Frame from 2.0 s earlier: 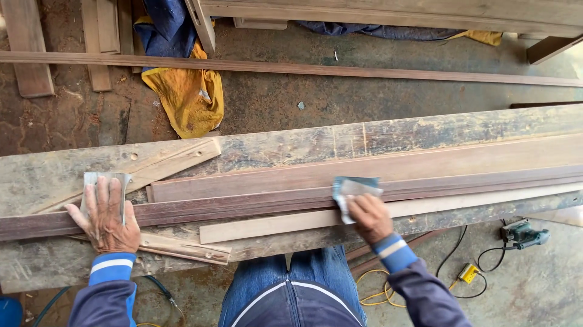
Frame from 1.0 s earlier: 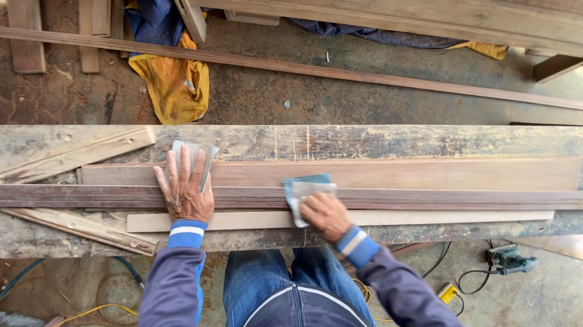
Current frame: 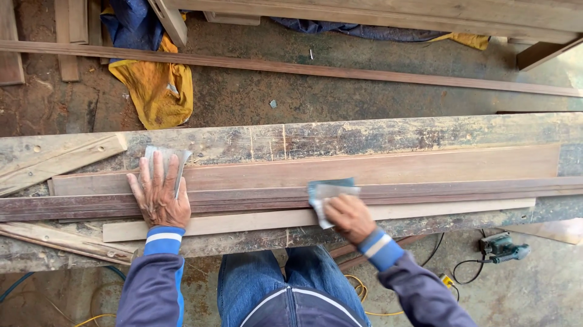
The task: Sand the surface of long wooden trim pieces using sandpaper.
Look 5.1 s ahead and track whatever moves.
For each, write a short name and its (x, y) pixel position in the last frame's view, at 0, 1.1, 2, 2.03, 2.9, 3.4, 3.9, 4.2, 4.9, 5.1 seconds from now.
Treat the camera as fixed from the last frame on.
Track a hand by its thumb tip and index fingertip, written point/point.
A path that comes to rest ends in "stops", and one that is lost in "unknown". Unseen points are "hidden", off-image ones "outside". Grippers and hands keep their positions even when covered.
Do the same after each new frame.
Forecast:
folded blue-edged sandpaper: (332, 198) (349, 195) (315, 196) (327, 198) (346, 198) (346, 201) (343, 208) (391, 204) (477, 180) (475, 183)
pale grey sandpaper: (167, 168) (166, 169) (165, 169) (166, 169) (158, 167) (158, 165) (158, 166) (158, 164) (364, 188) (399, 188)
left hand: (183, 180)/(175, 157) (183, 181)/(173, 158) (181, 181)/(173, 158) (181, 181)/(173, 158) (177, 180)/(170, 163) (177, 179)/(170, 161) (176, 179)/(168, 162) (176, 178)/(169, 162) (353, 193)/(388, 188) (393, 201)/(425, 193)
right hand: (331, 211)/(327, 207) (349, 212)/(342, 196) (314, 215)/(309, 198) (324, 214)/(321, 198) (350, 198)/(354, 191) (340, 206)/(346, 196) (332, 218)/(340, 207) (375, 205)/(388, 199) (468, 188)/(468, 176) (467, 194)/(469, 179)

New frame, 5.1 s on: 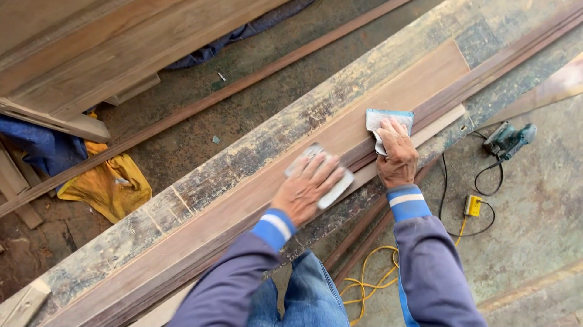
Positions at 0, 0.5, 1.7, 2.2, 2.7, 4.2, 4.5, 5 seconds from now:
folded blue-edged sandpaper: (388, 128) (387, 128) (315, 179) (313, 179) (313, 181) (303, 188) (127, 318) (128, 319)
pale grey sandpaper: (320, 175) (312, 183) (131, 305) (183, 269) (267, 204) (123, 308) outside outside
left hand: (323, 190)/(345, 167) (313, 198)/(338, 173) (119, 326)/(156, 291) (182, 280)/(208, 263) (265, 221)/(288, 193) (122, 321)/(142, 309) outside outside
right hand: (388, 142)/(380, 129) (385, 139)/(379, 129) (314, 193)/(305, 181) (313, 193)/(304, 182) (308, 193)/(303, 183) (300, 199)/(297, 193) outside/(113, 323) (128, 326)/(113, 319)

